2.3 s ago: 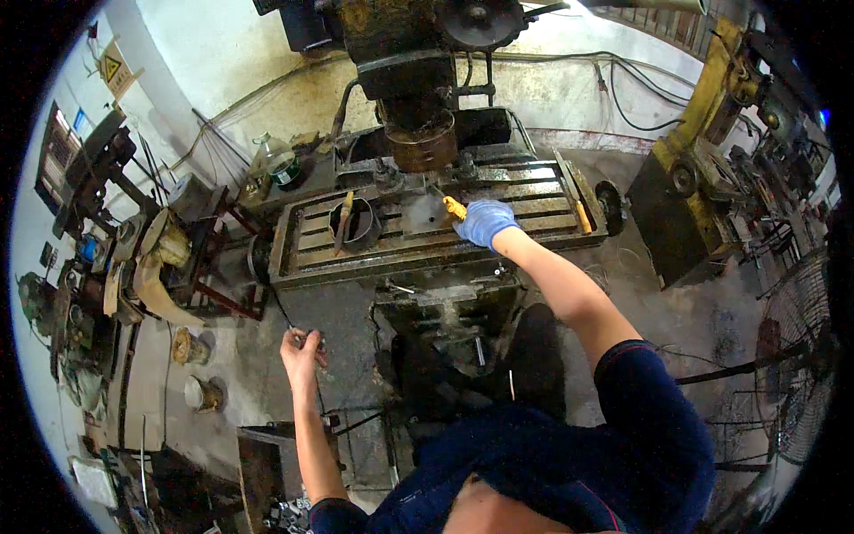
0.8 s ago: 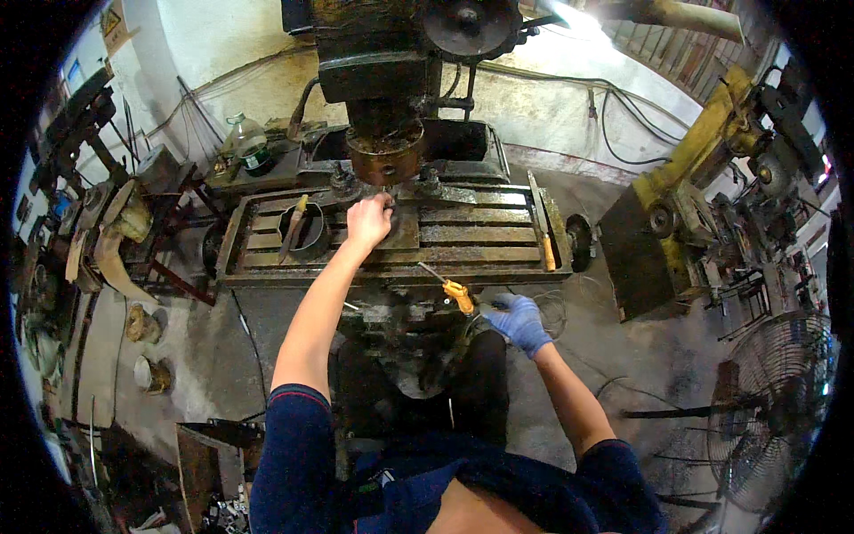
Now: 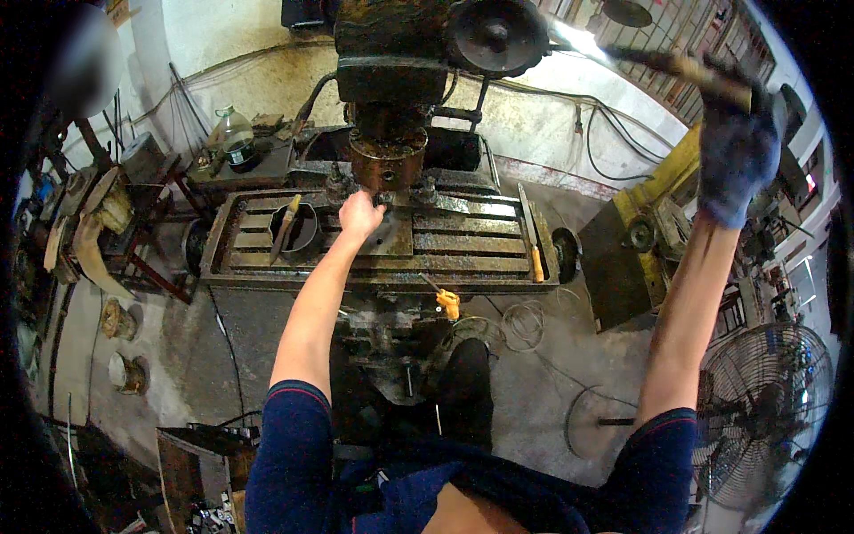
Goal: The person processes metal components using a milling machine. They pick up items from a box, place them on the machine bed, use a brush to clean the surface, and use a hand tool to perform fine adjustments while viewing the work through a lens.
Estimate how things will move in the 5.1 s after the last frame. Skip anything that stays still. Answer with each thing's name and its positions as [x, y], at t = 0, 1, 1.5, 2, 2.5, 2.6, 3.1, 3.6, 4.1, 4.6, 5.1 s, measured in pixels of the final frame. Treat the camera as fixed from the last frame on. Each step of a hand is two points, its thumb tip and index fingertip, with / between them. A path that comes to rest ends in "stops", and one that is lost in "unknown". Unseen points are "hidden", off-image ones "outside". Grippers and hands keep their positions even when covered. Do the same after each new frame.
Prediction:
wooden-handled brush: [284, 227] [284, 227] [284, 227] [284, 228] [302, 223] [334, 219] [365, 207] [339, 221] [288, 222] stops
long machine feed lever: [660, 63] [603, 138] [607, 144] [606, 141] [612, 137] [610, 144] [603, 149] [591, 156] [581, 155] [608, 156] [619, 123]
left hand: [386, 209]/[372, 203] [383, 210]/[369, 208] [378, 209]/[367, 204] [273, 259]/[269, 225] [284, 236]/[285, 232] [314, 229]/[315, 225] [355, 213]/[352, 208] [320, 230]/[319, 224] [285, 247]/[279, 233] [192, 371]/[181, 358] [222, 492]/[212, 489]
right hand: [779, 126]/[757, 81] [681, 219]/[658, 206] [676, 226]/[650, 210] [684, 225]/[660, 203] [690, 221]/[660, 202] [685, 228]/[656, 207] [680, 234]/[649, 223] [659, 239]/[629, 241] [641, 251]/[613, 253] [664, 228]/[654, 203] [665, 184]/[680, 175]

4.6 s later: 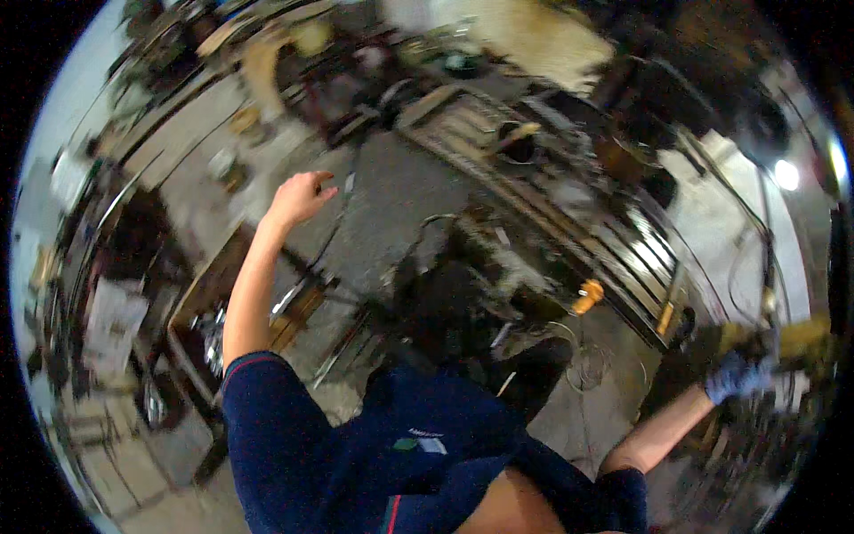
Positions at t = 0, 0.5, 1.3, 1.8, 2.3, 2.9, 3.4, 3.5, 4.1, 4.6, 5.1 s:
yellow air blow gun: [590, 294] [590, 294] [590, 294] [581, 289] [621, 268] [603, 254] [594, 315] [615, 301] [598, 290] stops
long machine feed lever: [769, 267] [787, 250] [826, 220] stops
small square metal block: hidden hidden hidden hidden [225, 229] [366, 205] [541, 244] [544, 240] [577, 195] [594, 179] [592, 174]
left hand: [332, 193]/[327, 176] [258, 313]/[248, 305] [253, 298]/[241, 289] [250, 288]/[239, 281] [222, 224]/[229, 223] [349, 192]/[353, 189] [537, 235]/[532, 237] [538, 230]/[533, 232] [568, 201]/[567, 191] [584, 187]/[586, 180] [583, 181]/[574, 164]
right hand: [770, 351]/[775, 328] [790, 318]/[801, 320] [727, 344]/[733, 332] [557, 292]/[563, 290] [596, 288]/[612, 289] [581, 274]/[592, 285] [577, 332]/[589, 337] [593, 322]/[600, 326] [581, 297]/[591, 298] [613, 356]/[617, 356] unknown

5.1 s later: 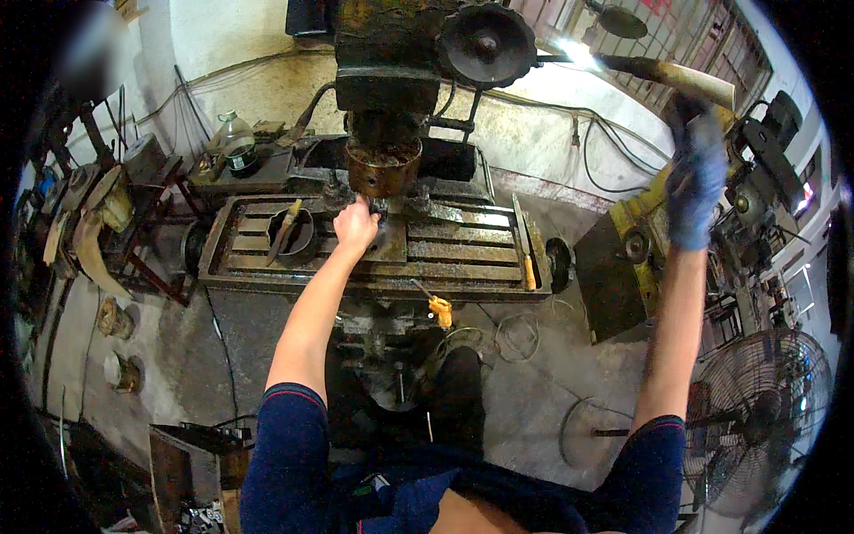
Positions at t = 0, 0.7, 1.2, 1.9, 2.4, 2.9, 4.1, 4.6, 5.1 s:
wooden-handled brush: [283, 231] [283, 231] [283, 231] [308, 229] [358, 210] [341, 221] [285, 229] stops
long machine feed lever: [638, 67] [598, 136] [589, 147] [592, 147] [587, 155] [578, 170] [590, 177] [590, 144] [618, 144]
left hand: [379, 215]/[362, 207] [377, 216]/[362, 209] [321, 232]/[319, 213] [291, 239]/[292, 234] [350, 218]/[348, 213] [322, 230]/[322, 225] [153, 418]/[157, 427] [213, 501]/[202, 499] [224, 519]/[209, 509]
right hand: [691, 137]/[693, 111] [678, 209]/[652, 196] [667, 234]/[638, 215] [670, 234]/[644, 211] [664, 238]/[635, 221] [648, 247]/[615, 240] [643, 218]/[653, 212] [680, 181]/[685, 184] [706, 220]/[704, 203]

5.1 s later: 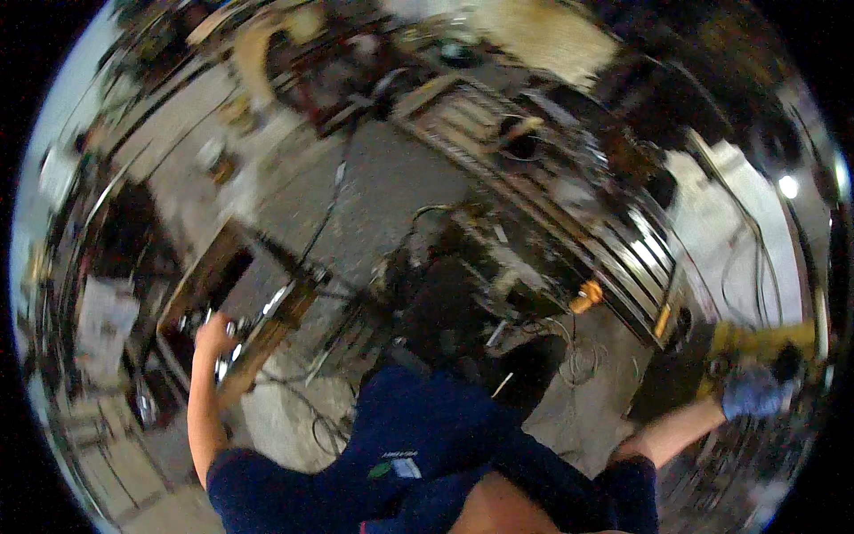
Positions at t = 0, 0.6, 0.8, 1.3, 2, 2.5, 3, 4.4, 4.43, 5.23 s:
yellow air blow gun: [588, 295] [579, 290] [581, 291] [612, 249] [565, 314] [622, 301] [655, 287] [601, 296] stops
small square metal block: hidden hidden hidden [277, 208] [521, 235] [547, 227] [563, 238] [596, 184] [597, 183] [597, 175]
left hand: [236, 338]/[228, 321] [220, 328]/[218, 319] [219, 319]/[213, 315] [258, 200]/[259, 197] [508, 225]/[507, 226] [527, 221]/[528, 218] [539, 242]/[534, 226] [588, 188]/[590, 182] [588, 188]/[590, 181] [592, 183]/[580, 167]
right hand: [793, 387]/[801, 374] [561, 297]/[562, 293] [561, 292]/[567, 292] [594, 271]/[606, 279] [551, 340]/[572, 342] [604, 322]/[611, 311] [634, 299]/[634, 296] [594, 353]/[600, 349] [598, 354]/[603, 351] unknown

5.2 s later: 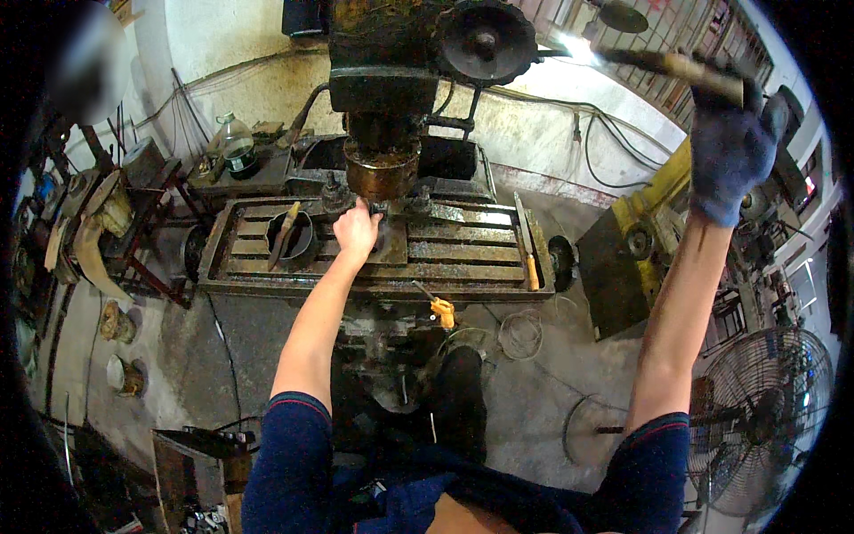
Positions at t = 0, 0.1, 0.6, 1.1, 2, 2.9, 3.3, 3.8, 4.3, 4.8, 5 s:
long machine feed lever: [651, 61] [629, 101] [592, 140] [604, 135] [593, 152] [585, 172] [575, 181] [591, 194] [604, 191] [617, 139] [660, 100]
left hand: [381, 216]/[363, 210] [375, 218]/[357, 213] [376, 217]/[359, 213] [374, 217]/[357, 213] [373, 219]/[356, 215] [437, 390]/[469, 358] [489, 503]/[544, 478] outside [232, 409]/[220, 371] [245, 373]/[241, 352] [251, 367]/[249, 345]
right hand: [761, 116]/[745, 76] [744, 164]/[719, 134] [692, 222]/[656, 227] [689, 207]/[659, 208] [671, 236]/[641, 238] [648, 252]/[616, 258] [632, 262]/[598, 263] [651, 257]/[614, 257] [679, 238]/[638, 232] [702, 165]/[685, 164] [726, 118]/[727, 96]

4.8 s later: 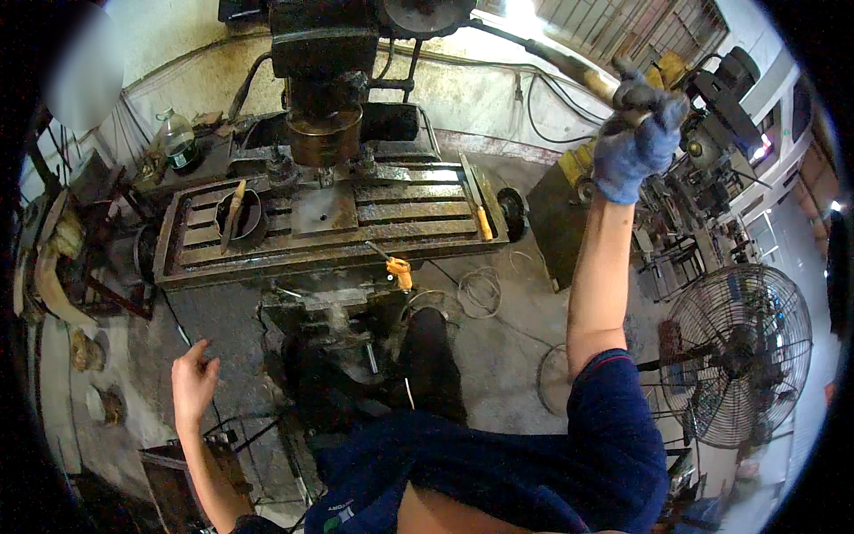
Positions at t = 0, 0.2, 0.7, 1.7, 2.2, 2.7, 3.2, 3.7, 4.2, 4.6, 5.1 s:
yellow air blow gun: [399, 270] [399, 270] [399, 270] [358, 210] [387, 210] [384, 239] [340, 361] [361, 340] [395, 261] [400, 270] [400, 270]
long machine feed lever: [560, 60] [603, 32] [604, 4] stops
small square metal block: hidden hidden hidden hidden hidden hidden [207, 372] [272, 322] [303, 229] [319, 193] [327, 176]
left hand: [213, 364]/[206, 342] [217, 356]/[212, 332] [161, 450]/[150, 434] [222, 508]/[214, 496] [219, 501]/[209, 496] [204, 502]/[203, 502] [194, 376]/[193, 363] [268, 317]/[270, 316] [310, 234]/[303, 227] [320, 201]/[317, 193] [326, 187]/[310, 180]
right hand: [649, 97]/[632, 98] [672, 59]/[673, 39] [416, 277]/[419, 270] [365, 232]/[385, 226] [386, 238]/[412, 237] [393, 265]/[421, 262] [360, 381]/[376, 361] [379, 357]/[396, 337] [389, 270]/[401, 268] [436, 291]/[443, 284] [495, 253]/[495, 246]

